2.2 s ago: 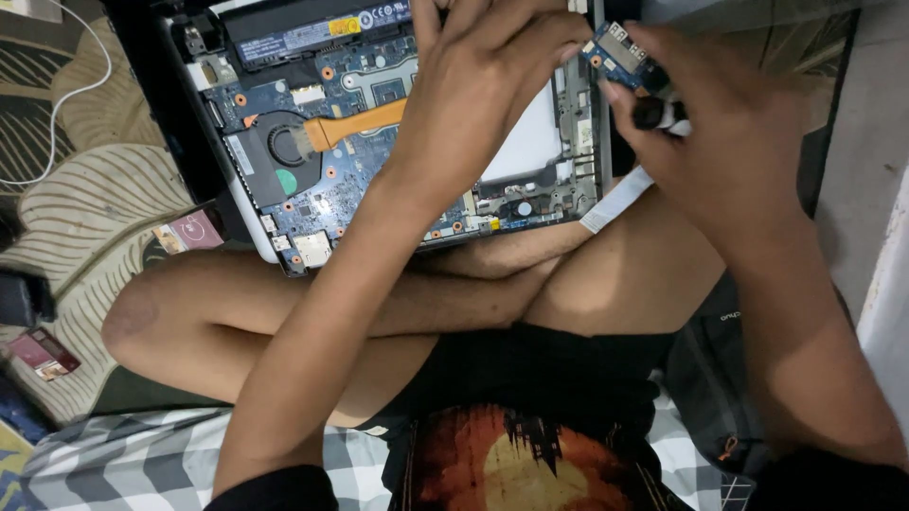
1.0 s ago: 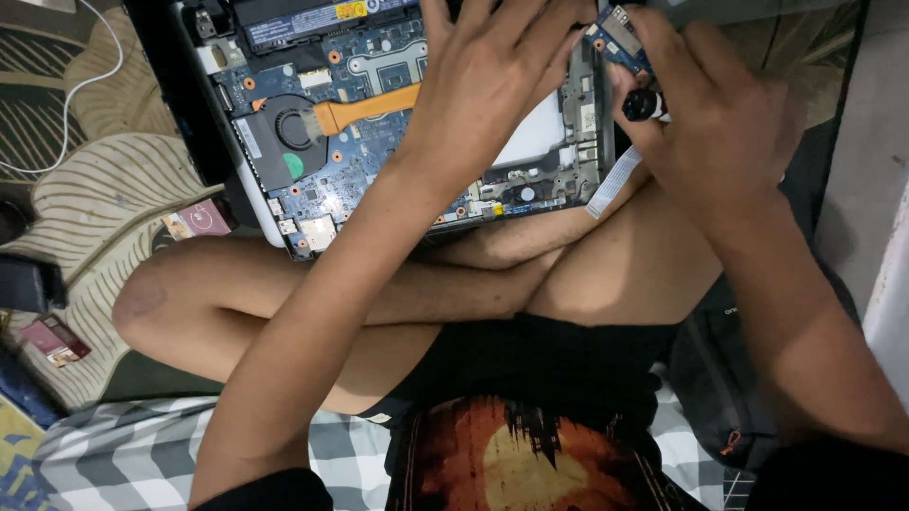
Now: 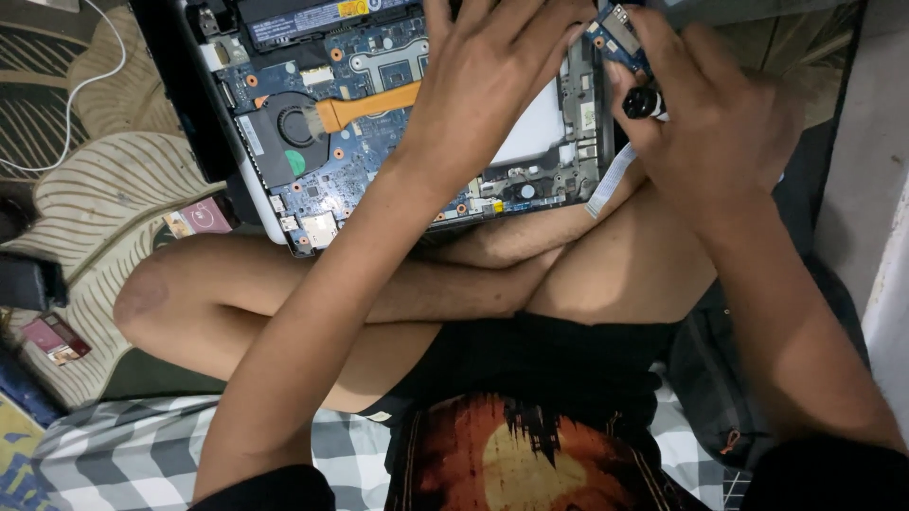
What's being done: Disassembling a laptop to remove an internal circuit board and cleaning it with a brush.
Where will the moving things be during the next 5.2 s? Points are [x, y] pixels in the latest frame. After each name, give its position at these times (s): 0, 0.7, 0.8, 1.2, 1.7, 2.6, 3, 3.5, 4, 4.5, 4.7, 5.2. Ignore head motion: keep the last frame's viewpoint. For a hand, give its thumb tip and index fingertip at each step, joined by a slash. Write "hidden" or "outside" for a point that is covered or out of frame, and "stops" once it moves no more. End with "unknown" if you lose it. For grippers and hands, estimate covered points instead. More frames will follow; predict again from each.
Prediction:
small blue circuit board with white ribbon cable: [618, 37] [624, 39] [625, 36] [626, 44] [627, 43] [548, 118] [532, 58] [511, 51] [502, 44] stops
black and silver screwdriver: [645, 102] [662, 95] [661, 93] [671, 95] [678, 94] [595, 165] [594, 201] [435, 179] [477, 127] stops
left hand: [569, 19]/[578, 14] [563, 22]/[587, 21] [568, 23]/[584, 14] [562, 27]/[594, 14] [570, 38]/[583, 38] [539, 149]/[524, 110] [437, 85]/[434, 105] [469, 83]/[419, 56] [439, 47]/[406, 29] [493, 54]/[414, 9] [479, 40]/outside [478, 38]/outside
right hand: [613, 64]/[636, 14] [624, 57]/[635, 13] [624, 56]/[636, 10] [625, 66]/[636, 20] [629, 69]/[635, 21] [558, 69]/[549, 80] [557, 125]/[524, 131] [463, 176]/[437, 164] [573, 29]/outside [542, 29]/[534, 14] stops

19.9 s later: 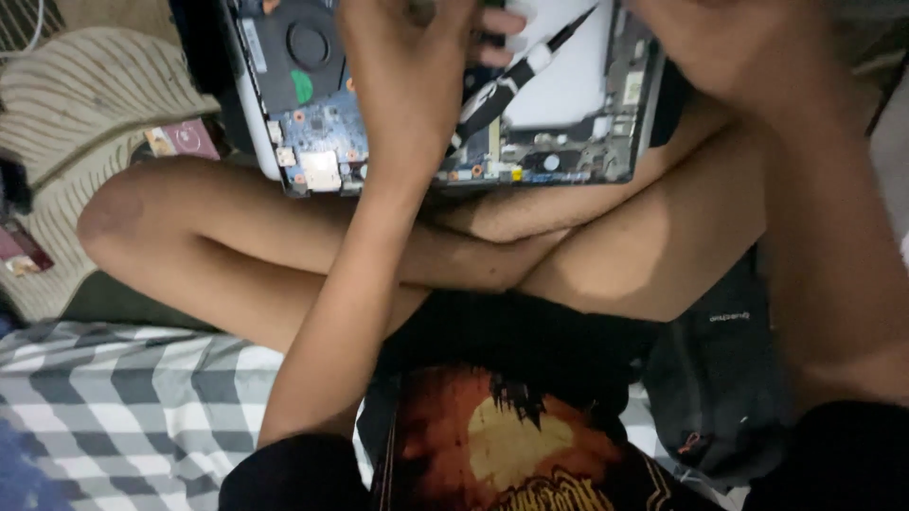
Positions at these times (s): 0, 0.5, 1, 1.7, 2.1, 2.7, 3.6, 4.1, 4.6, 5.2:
small blue circuit board with white ribbon cable: hidden hidden outside [527, 308] [522, 342] [253, 153] [303, 118] [490, 235] [479, 225] [482, 196]
orange-handled brush: hidden outside outside outside outside outside [501, 130] [592, 239] [573, 207] [592, 248]
left hand: outside outside outside [498, 279]/[464, 188] [479, 315]/[455, 231] [210, 124]/[227, 97] [274, 146]/[257, 106] [449, 245]/[482, 207] [452, 222]/[483, 183] [444, 213]/[472, 177]

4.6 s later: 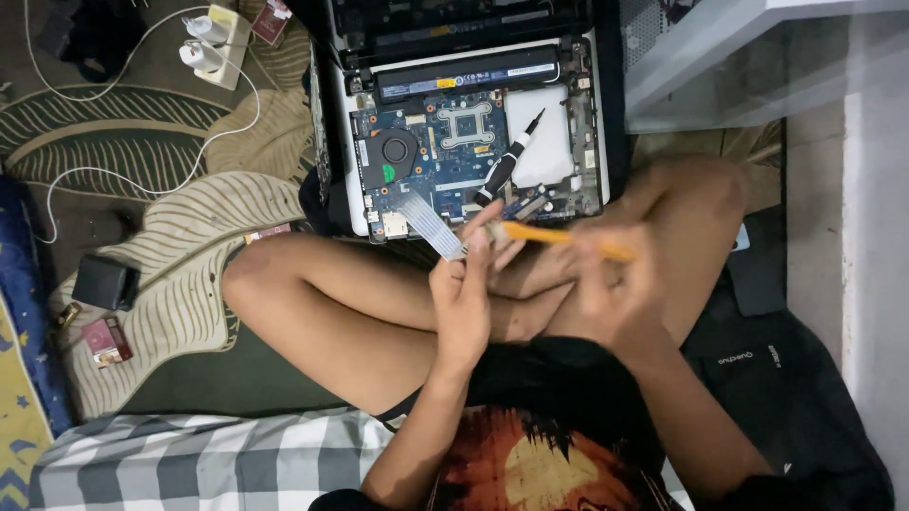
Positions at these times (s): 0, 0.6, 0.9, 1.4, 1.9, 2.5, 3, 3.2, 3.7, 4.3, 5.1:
small blue circuit board with white ribbon cable: [497, 234] [497, 217] [497, 218] [497, 216] [491, 214] [469, 247] [457, 252] [479, 257] [525, 273] [514, 239] [458, 182]
orange-handled brush: [561, 238] [569, 228] [586, 214] [578, 226] [567, 240] [593, 321] [576, 316] [572, 259] [581, 269] [638, 220] [582, 202]
left hand: [480, 232]/[497, 209] [474, 229]/[490, 207] [475, 230]/[490, 205] [468, 241]/[481, 208] [452, 233]/[475, 214] [406, 258]/[443, 245] [436, 273]/[433, 265] [472, 300]/[461, 306] [511, 317]/[503, 318] [495, 273]/[515, 264] [447, 224]/[472, 222]
right hand: [622, 245]/[629, 238] [571, 237]/[571, 237] [571, 235]/[564, 251] [595, 234]/[591, 244] [575, 257]/[574, 254] [641, 292]/[615, 296] [607, 259]/[588, 284] [568, 238]/[543, 235] [562, 259]/[541, 252] [686, 220]/[642, 193] [605, 214]/[580, 199]

